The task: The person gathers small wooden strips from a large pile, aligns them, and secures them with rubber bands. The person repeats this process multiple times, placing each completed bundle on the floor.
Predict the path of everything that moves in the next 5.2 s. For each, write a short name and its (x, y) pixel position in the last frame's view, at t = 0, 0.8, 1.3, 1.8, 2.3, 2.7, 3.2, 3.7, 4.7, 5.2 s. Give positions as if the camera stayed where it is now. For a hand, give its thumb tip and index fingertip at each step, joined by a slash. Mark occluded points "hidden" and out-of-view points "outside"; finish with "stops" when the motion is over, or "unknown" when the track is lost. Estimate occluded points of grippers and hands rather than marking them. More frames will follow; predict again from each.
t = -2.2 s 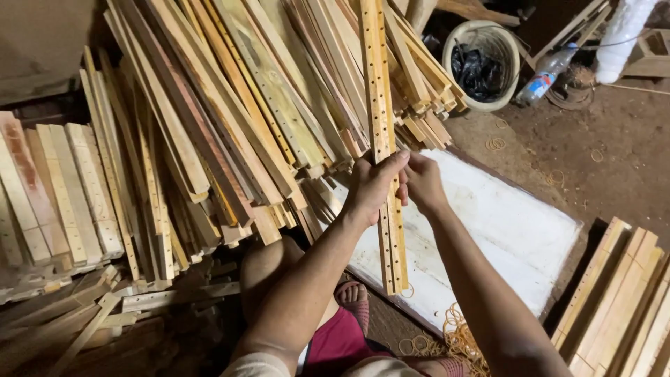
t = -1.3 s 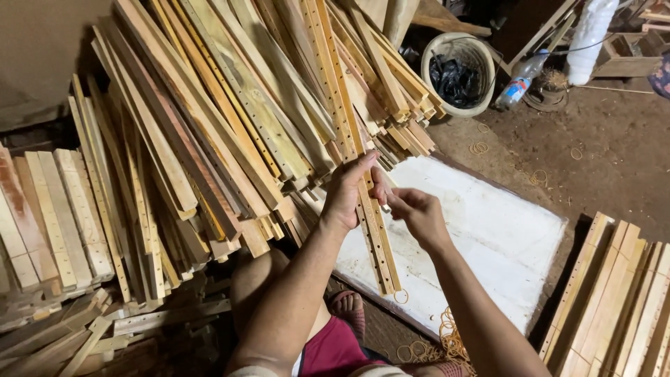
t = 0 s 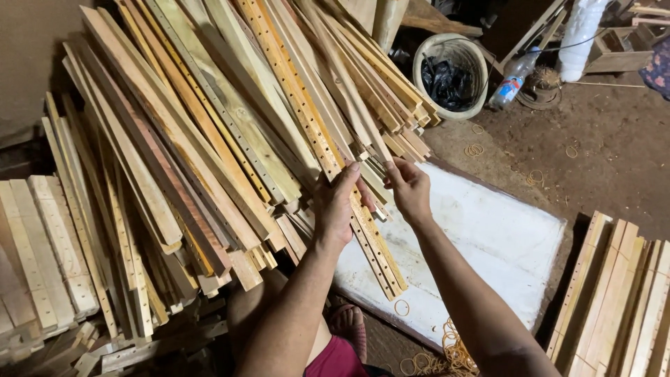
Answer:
bundle of yellowish drilled wooden strips: (320, 145) (329, 136) (364, 148) (390, 166) (402, 168) (373, 168) (328, 147) (328, 138) (387, 163) (398, 167)
plain tan wooden strip: (343, 79) (328, 75) (328, 75) (328, 75) (328, 75) (328, 75) (328, 75) (328, 75) hidden hidden
thin yellowish drilled wooden strip: (385, 65) (378, 56) (395, 132) (404, 167) (419, 164) (420, 139) (376, 53) (387, 65) stops
left hand: (353, 165)/(359, 188) (363, 156)/(366, 174) (391, 165)/(401, 187) (421, 191)/(419, 207) (428, 201)/(429, 206) (402, 191)/(395, 190) (360, 158)/(362, 164) (359, 150)/(364, 152) (416, 193)/(416, 200) (433, 205)/(432, 204)
right hand: (386, 162)/(388, 160) (418, 120)/(422, 123) (442, 261)/(432, 258) (433, 315)/(427, 295) (450, 320)/(433, 323) (456, 271)/(450, 258) (417, 119)/(415, 113) (385, 132)/(386, 132) (430, 315)/(431, 276) (433, 299)/(445, 260)

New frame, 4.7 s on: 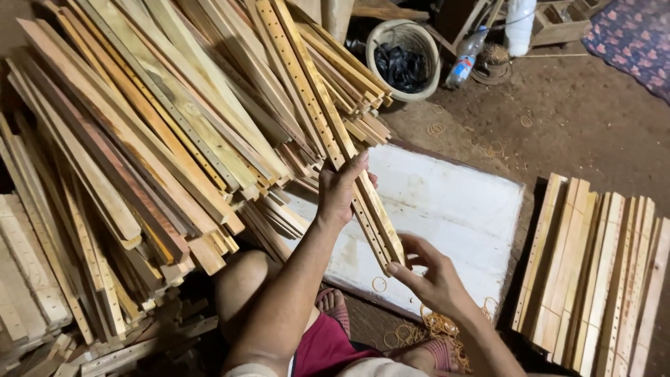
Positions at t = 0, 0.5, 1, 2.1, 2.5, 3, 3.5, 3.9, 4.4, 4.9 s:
bundle of yellowish drilled wooden strips: (335, 134) (346, 136) (340, 138) (350, 147) (333, 140) (302, 131) (284, 115) (296, 124) (288, 122) (281, 122)
left hand: (365, 158)/(368, 166) (379, 166)/(382, 168) (378, 170)/(379, 179) (352, 157)/(371, 156) (368, 160)/(364, 151) (332, 137)/(328, 150) (318, 122)/(315, 128) (326, 135)/(328, 134) (321, 136)/(306, 132) (318, 136)/(307, 138)
right hand: (390, 268)/(391, 235) (393, 255)/(403, 220) (387, 268)/(395, 229) (406, 261)/(410, 235) (378, 264)/(387, 227) (357, 148)/(358, 140) (346, 108)/(351, 118) (382, 214)/(374, 226) (358, 188)/(360, 202) (312, 99)/(327, 97)

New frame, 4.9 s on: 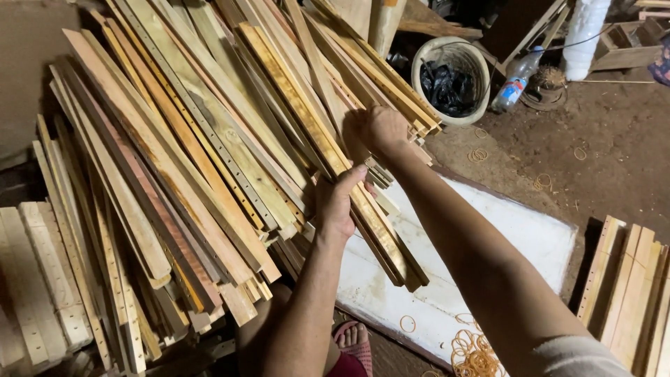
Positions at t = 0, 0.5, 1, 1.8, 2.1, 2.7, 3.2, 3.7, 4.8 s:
bundle of yellowish drilled wooden strips: (327, 152) (328, 151) (336, 154) (422, 187) (475, 212) (481, 232) (504, 245) outside outside
left hand: (366, 170)/(352, 170) (365, 169)/(355, 169) (368, 165)/(364, 174) (458, 221)/(448, 216) (510, 262)/(491, 245) (513, 232)/(491, 224) (551, 221)/(538, 202) outside outside/(517, 331)
right hand: (356, 122)/(372, 120) (353, 125)/(366, 134) (393, 166)/(397, 159) (467, 339)/(478, 301) (478, 375)/(511, 310) (533, 365)/(514, 345) outside/(460, 368) outside/(641, 263) (520, 329)/(523, 328)

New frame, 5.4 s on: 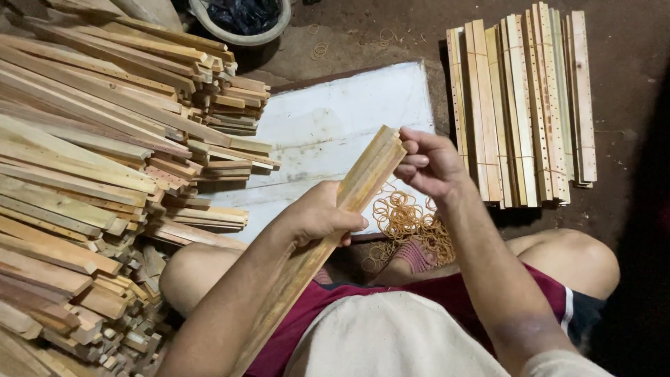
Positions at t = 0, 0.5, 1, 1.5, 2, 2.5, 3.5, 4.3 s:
bundle of yellowish drilled wooden strips: (314, 246) (310, 241) (348, 211) (269, 125) (313, 208) (316, 261) (310, 238) (310, 254)
orange rubber band: (399, 141) (347, 177) (425, 117) (382, 161) (227, 328) (231, 342) (239, 370) hidden
orange rubber band: hidden hidden hidden hidden hidden hidden (375, 155) (385, 111)
left hand: (364, 224)/(362, 213) (359, 205)/(352, 185) (312, 226)/(325, 269) (291, 99)/(275, 101) (352, 209)/(345, 192) (366, 239)/(363, 217) (354, 208)/(359, 164) (364, 225)/(369, 196)
right hand: (406, 131)/(400, 137) (355, 157)/(364, 146) (433, 88)/(427, 100) (417, 149)/(403, 160) (458, 55)/(417, 58) (399, 99)/(373, 118) (349, 161)/(353, 156) (394, 81)/(397, 104)

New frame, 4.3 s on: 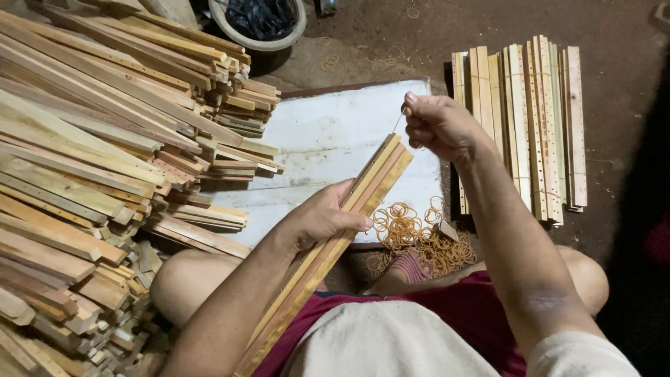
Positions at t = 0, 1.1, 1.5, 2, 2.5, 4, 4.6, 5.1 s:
bundle of yellowish drilled wooden strips: (319, 253) (366, 194) (397, 115) (519, 102) (527, 116) (361, 129) stops
bundle of pale drilled wooden strips: hidden hidden hidden hidden hidden hidden (172, 109) (157, 121)
left hand: (375, 228)/(379, 201) (373, 211)/(363, 209) (394, 99)/(384, 114) (488, 172)/(474, 166) (510, 184)/(499, 184) (185, 131)/(187, 130) (191, 121)/(208, 123) (166, 126)/(191, 133)
right hand: (411, 93)/(411, 115) (390, 112)/(380, 128) (368, 206)/(377, 199) (483, 174)/(501, 175) (491, 188)/(519, 175) (209, 115)/(217, 131) (256, 157)/(251, 172) (227, 91)/(223, 75)

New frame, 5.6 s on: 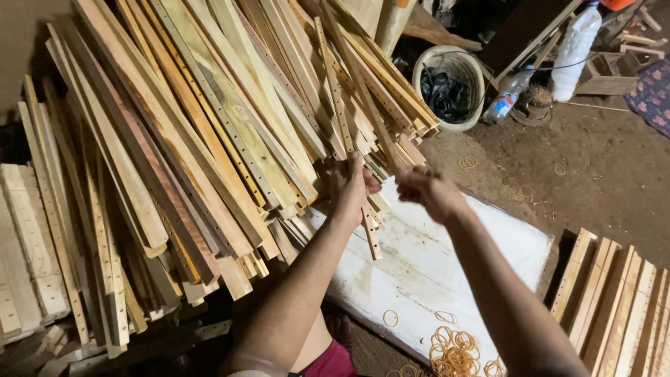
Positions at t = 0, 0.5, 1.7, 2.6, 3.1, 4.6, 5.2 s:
bundle of pale drilled wooden strips: (348, 141) (375, 163) (363, 159) (379, 164) (394, 177) (351, 161) (346, 161)
left hand: (352, 148)/(361, 165) (383, 185)/(384, 193) (372, 146)/(375, 166) (393, 167)/(387, 179) (394, 173)/(397, 178) (371, 153)/(360, 161) (364, 154)/(363, 163)
right hand: (403, 172)/(402, 177) (405, 268)/(395, 252) (422, 122)/(426, 106) (430, 266)/(415, 261) (436, 280)/(412, 275) (414, 113)/(415, 113) (397, 129)/(399, 126)

